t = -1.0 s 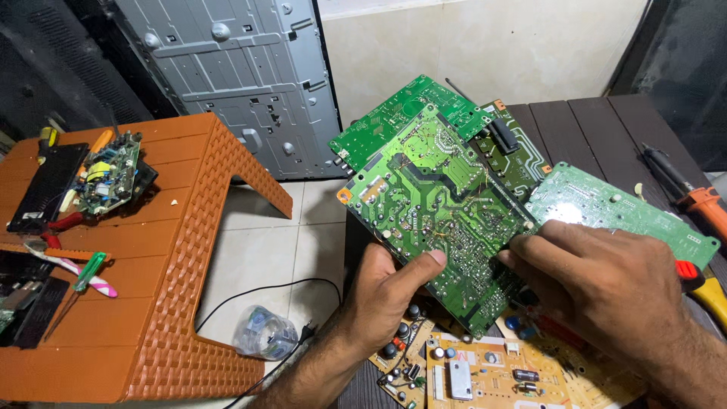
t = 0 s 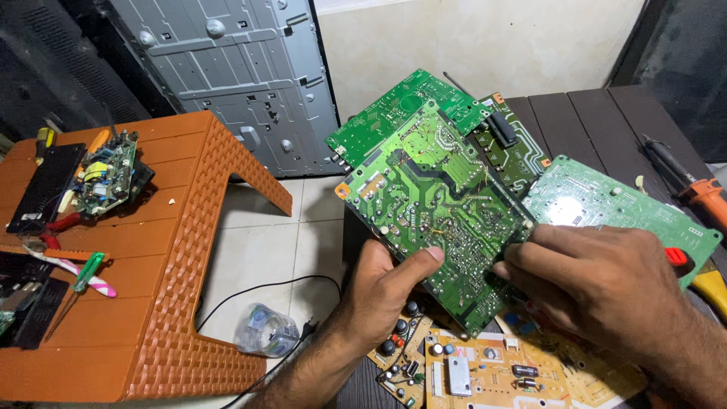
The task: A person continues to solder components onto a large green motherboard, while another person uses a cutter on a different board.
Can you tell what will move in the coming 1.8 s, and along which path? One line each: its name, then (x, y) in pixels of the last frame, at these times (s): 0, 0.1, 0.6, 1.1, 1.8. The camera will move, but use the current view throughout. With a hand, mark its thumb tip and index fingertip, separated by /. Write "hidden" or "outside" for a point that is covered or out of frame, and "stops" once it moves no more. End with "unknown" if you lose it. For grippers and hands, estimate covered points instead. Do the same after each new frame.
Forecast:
large green circuit board: (440, 217) (438, 218) (438, 216) (449, 231) (443, 227)
left hand: (439, 250)/(445, 237) (439, 248)/(442, 245) (444, 250)/(392, 282) (435, 252)/(434, 247) (434, 238)/(438, 222)
right hand: (502, 274)/(531, 274) (503, 266)/(530, 268) (502, 263)/(528, 264) (547, 240)/(570, 231) (535, 278)/(532, 257)

